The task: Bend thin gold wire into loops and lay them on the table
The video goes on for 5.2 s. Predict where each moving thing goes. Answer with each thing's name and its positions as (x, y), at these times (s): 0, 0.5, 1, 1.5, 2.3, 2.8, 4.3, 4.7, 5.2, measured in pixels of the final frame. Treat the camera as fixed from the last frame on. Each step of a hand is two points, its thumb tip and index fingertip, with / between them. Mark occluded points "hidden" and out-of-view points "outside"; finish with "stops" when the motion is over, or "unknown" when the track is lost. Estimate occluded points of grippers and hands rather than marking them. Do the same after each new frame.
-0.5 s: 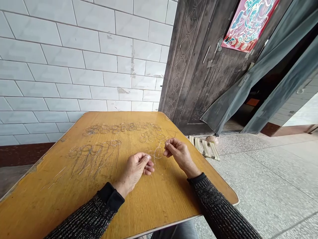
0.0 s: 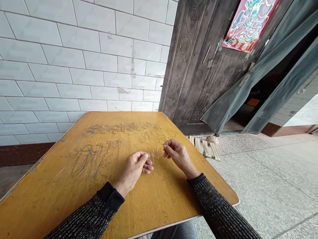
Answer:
thin gold wire: (159, 152) (158, 154) (158, 152) (159, 150) (157, 152) (162, 152) (148, 150) (148, 153) (142, 153)
thin gold wire: (154, 157) (151, 154) (150, 155) (151, 155) (153, 162) (165, 168) hidden hidden (176, 160)
left hand: (149, 154)/(150, 159) (146, 152)/(146, 156) (141, 153)/(143, 153) (146, 156)/(148, 156) (149, 161)/(153, 161) (157, 168)/(160, 173) (143, 151)/(147, 155) (148, 155)/(149, 160) (142, 150)/(142, 153)
right hand: (164, 145)/(165, 149) (162, 147)/(163, 150) (164, 144)/(166, 146) (166, 142)/(167, 145) (164, 145)/(165, 147) (169, 144)/(170, 147) (150, 144)/(149, 150) (148, 147)/(147, 153) (142, 156)/(143, 157)

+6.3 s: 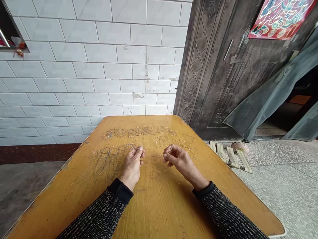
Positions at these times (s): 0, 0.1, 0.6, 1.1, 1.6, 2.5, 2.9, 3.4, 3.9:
left hand: (144, 147)/(143, 150) (144, 147)/(143, 150) (140, 144)/(138, 146) (155, 153)/(156, 156) (155, 151)/(155, 156) (148, 147)/(149, 148) (150, 148)/(150, 153) (148, 148)/(149, 146) (155, 155)/(158, 148)
right hand: (163, 155)/(167, 156) (163, 154)/(168, 156) (168, 156)/(166, 159) (157, 163)/(156, 164) (156, 159)/(155, 163) (155, 161)/(155, 165) (157, 157)/(158, 161) stops

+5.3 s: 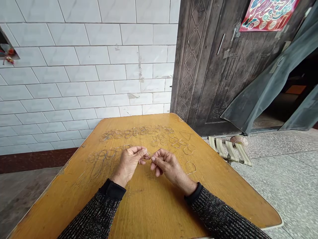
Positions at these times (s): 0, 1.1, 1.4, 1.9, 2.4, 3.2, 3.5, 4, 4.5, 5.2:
thin gold wire: (150, 157) (156, 155) (160, 162) (161, 159) (162, 160) (164, 162) (162, 161) (164, 160) (166, 162) (166, 164)
left hand: (148, 150)/(148, 153) (147, 151)/(148, 151) (164, 163)/(164, 165) (165, 164)/(166, 165) (163, 163)/(168, 165) (165, 168)/(171, 172) (163, 163)/(170, 167) (163, 164)/(166, 168) (166, 170)/(165, 173) (165, 163)/(168, 173)
right hand: (151, 156)/(154, 160) (158, 150)/(157, 153) (158, 151)/(154, 153) (162, 146)/(160, 150) (162, 147)/(161, 152) (164, 147)/(165, 154) (162, 148)/(161, 154) (165, 145)/(163, 149) (167, 144)/(166, 149) (165, 145)/(165, 151)

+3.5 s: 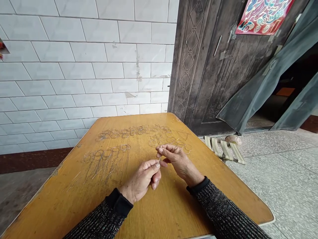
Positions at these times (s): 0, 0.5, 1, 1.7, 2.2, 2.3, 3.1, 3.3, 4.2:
left hand: (161, 162)/(167, 167) (161, 164)/(164, 168) (163, 170)/(163, 173) (163, 163)/(165, 173) (164, 165)/(163, 176) (163, 165)/(163, 175) (157, 165)/(163, 167) (158, 164)/(163, 167) (162, 166)/(166, 168)
right hand: (160, 148)/(159, 154) (163, 145)/(161, 149) (165, 144)/(164, 148) (163, 145)/(163, 151) (158, 148)/(159, 155) (159, 148)/(159, 155) (159, 149)/(159, 157) (159, 148)/(160, 155) (164, 144)/(162, 149)

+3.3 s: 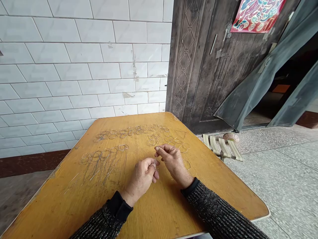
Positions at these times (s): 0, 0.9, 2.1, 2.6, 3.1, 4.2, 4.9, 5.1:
thin gold wire: (156, 163) (158, 163) (151, 160) (114, 162) (107, 171) hidden hidden hidden
thin gold wire: (187, 165) hidden hidden hidden hidden (170, 174) (158, 165) (155, 157)
left hand: (155, 164)/(160, 166) (159, 165)/(164, 168) (150, 170)/(151, 170) (116, 169)/(115, 170) (112, 165)/(107, 173) (157, 164)/(160, 164) (149, 158)/(154, 160) (149, 156)/(153, 159)
right hand: (156, 148)/(157, 155) (160, 143)/(159, 149) (160, 144)/(157, 150) (160, 144)/(158, 151) (162, 143)/(160, 149) (177, 155)/(177, 159) (163, 155)/(165, 160) (161, 150)/(162, 154)

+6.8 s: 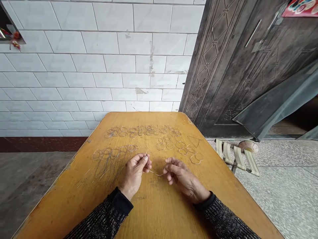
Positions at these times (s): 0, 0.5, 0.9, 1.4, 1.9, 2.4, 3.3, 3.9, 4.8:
thin gold wire: (156, 173) (151, 169) (150, 168) (153, 165) (152, 166) (151, 165) (152, 163) stops
left hand: (149, 157)/(150, 158) (148, 156)/(149, 156) (147, 156)/(147, 156) (149, 160)/(148, 152) (151, 163)/(146, 154) (150, 160)/(144, 154) (155, 164)/(150, 157) stops
right hand: (165, 166)/(165, 163) (168, 167)/(162, 161) (162, 170)/(162, 175) (160, 169)/(159, 177) (158, 172)/(158, 180) (155, 172)/(156, 180) (155, 171)/(156, 178) (158, 170)/(155, 176) (157, 168)/(156, 172)

